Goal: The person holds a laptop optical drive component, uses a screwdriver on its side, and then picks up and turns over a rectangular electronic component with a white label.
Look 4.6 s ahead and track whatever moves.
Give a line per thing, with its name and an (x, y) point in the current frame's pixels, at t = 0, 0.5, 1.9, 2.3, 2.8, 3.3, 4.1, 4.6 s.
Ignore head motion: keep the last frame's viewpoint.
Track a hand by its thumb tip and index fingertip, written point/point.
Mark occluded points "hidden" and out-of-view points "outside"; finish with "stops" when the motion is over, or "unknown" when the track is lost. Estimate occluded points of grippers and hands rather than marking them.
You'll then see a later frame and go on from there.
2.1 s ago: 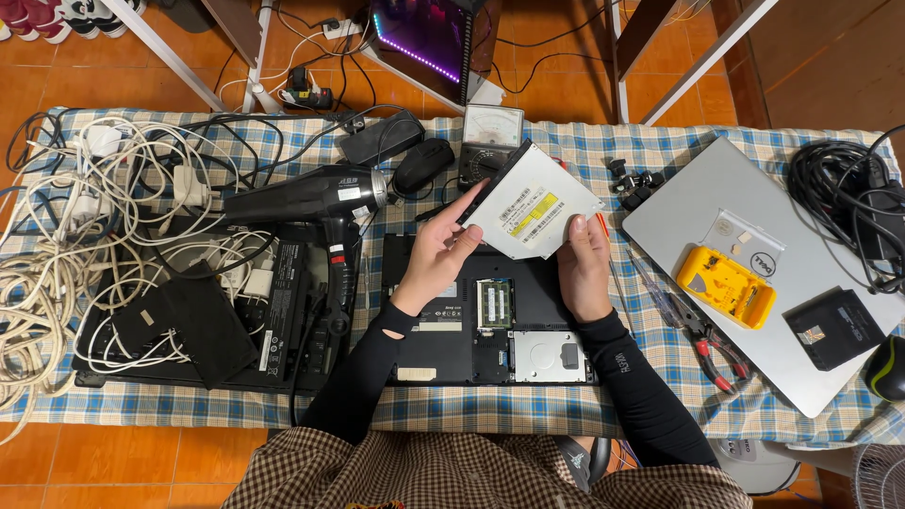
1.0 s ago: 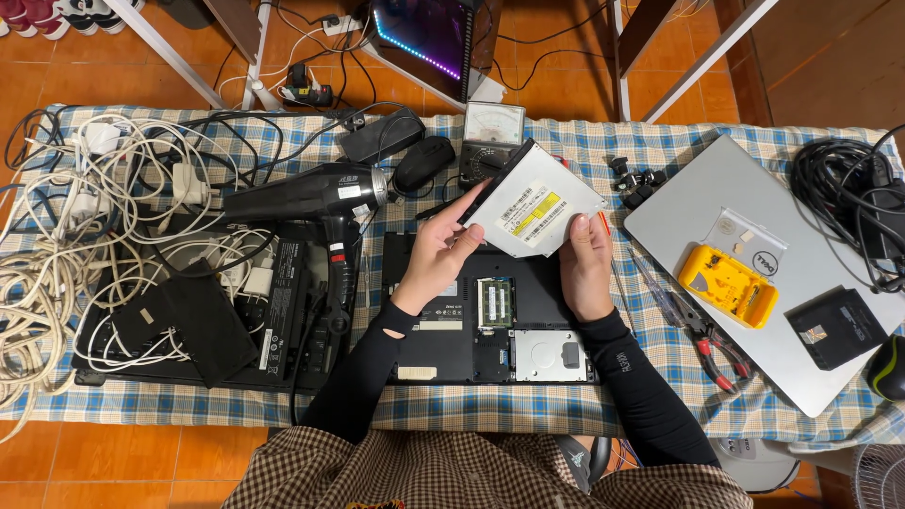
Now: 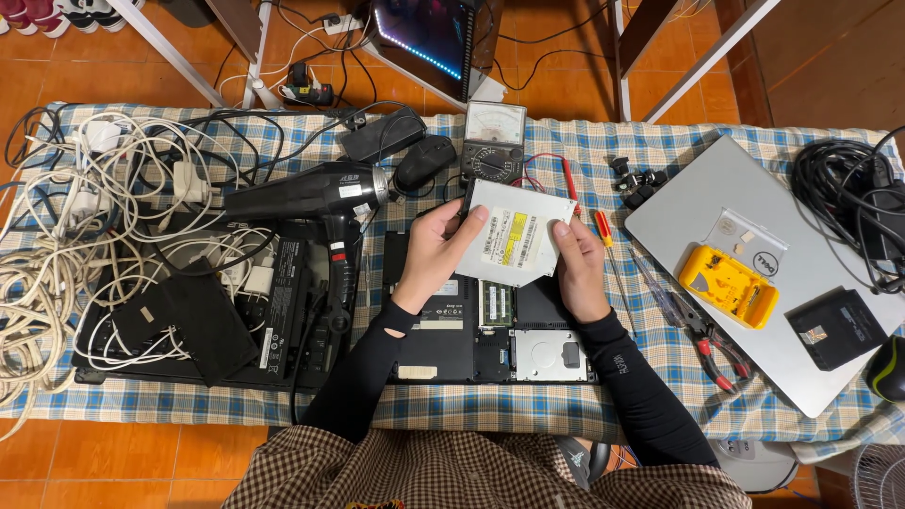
silver laptop optical drive with label: (513, 233) (513, 233) (513, 252) (516, 250) (521, 237) (520, 236) (523, 194) (536, 185)
left hand: (482, 214)/(487, 209) (480, 214)/(487, 217) (491, 225)/(496, 210) (490, 224)/(485, 185) (494, 228)/(503, 222) (494, 232)/(501, 221) (493, 231)/(492, 194) (489, 224)/(488, 188)

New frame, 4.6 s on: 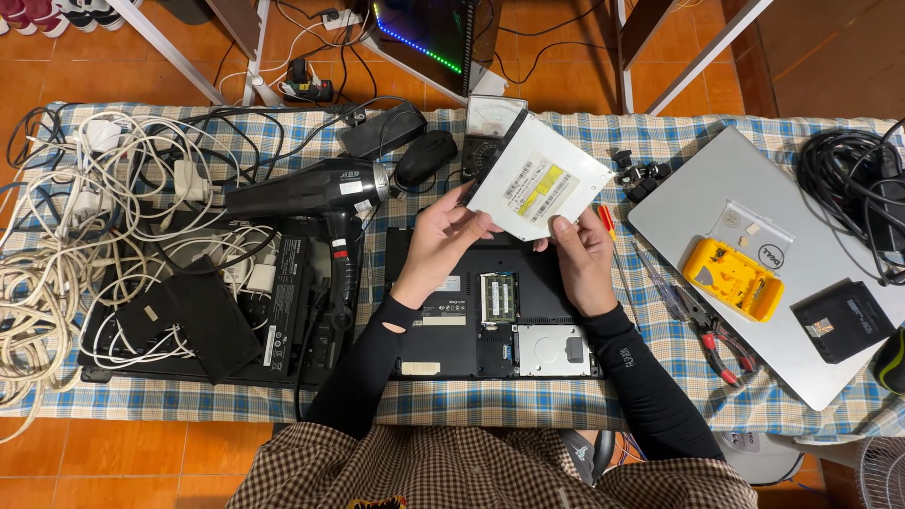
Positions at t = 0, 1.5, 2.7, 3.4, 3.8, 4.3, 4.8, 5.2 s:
silver laptop optical drive with label: (537, 177) (495, 227) (485, 235) (527, 201) (518, 199) (518, 199) (503, 204) (491, 204)
left hand: (489, 217)/(488, 181) (455, 272)/(496, 209) (484, 277)/(483, 181) (473, 214)/(484, 204) (456, 202)/(464, 216) (457, 203)/(468, 202) (440, 198)/(453, 195) (429, 196)/(443, 199)
right hand: (561, 221)/(547, 204) (534, 252)/(547, 225) (513, 271)/(513, 242) (543, 247)/(539, 230) (541, 241)/(534, 217) (542, 240)/(533, 216) (553, 235)/(525, 223) (551, 228)/(518, 231)

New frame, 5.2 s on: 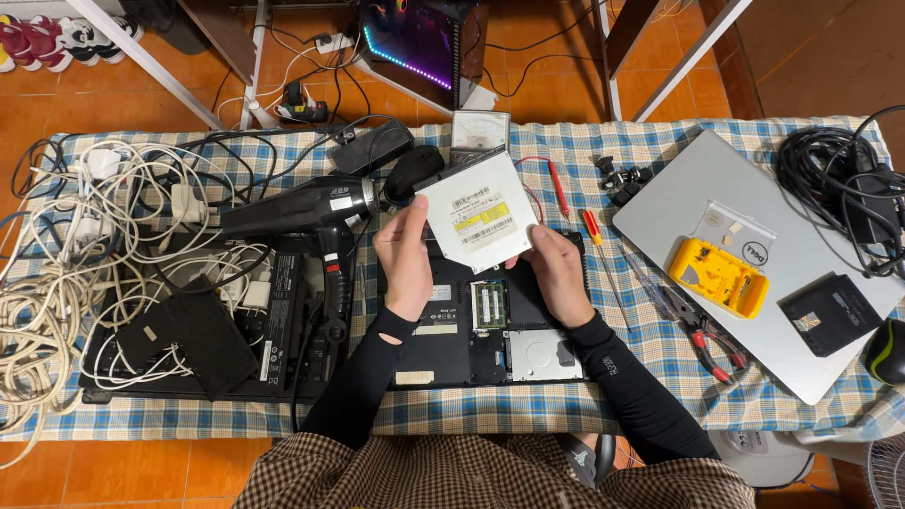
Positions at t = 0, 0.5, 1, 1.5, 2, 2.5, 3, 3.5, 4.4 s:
silver laptop optical drive with label: (478, 211) (478, 212) (480, 215) (489, 213) (500, 246) (500, 249) (493, 256) (503, 210) (498, 207)
left hand: (418, 206)/(431, 209) (413, 206)/(427, 218) (416, 205)/(429, 221) (430, 198)/(436, 224) (456, 224)/(476, 225) (460, 230)/(471, 230) (463, 234)/(474, 226) (467, 253)/(491, 245) (481, 241)/(486, 249)
right hand: (537, 231)/(506, 236) (538, 233)/(508, 243) (539, 234)/(510, 243) (551, 231)/(525, 246) (566, 227)/(539, 237) (560, 227)/(540, 241) (552, 232)/(529, 244) (570, 219)/(535, 210) (546, 229)/(529, 210)

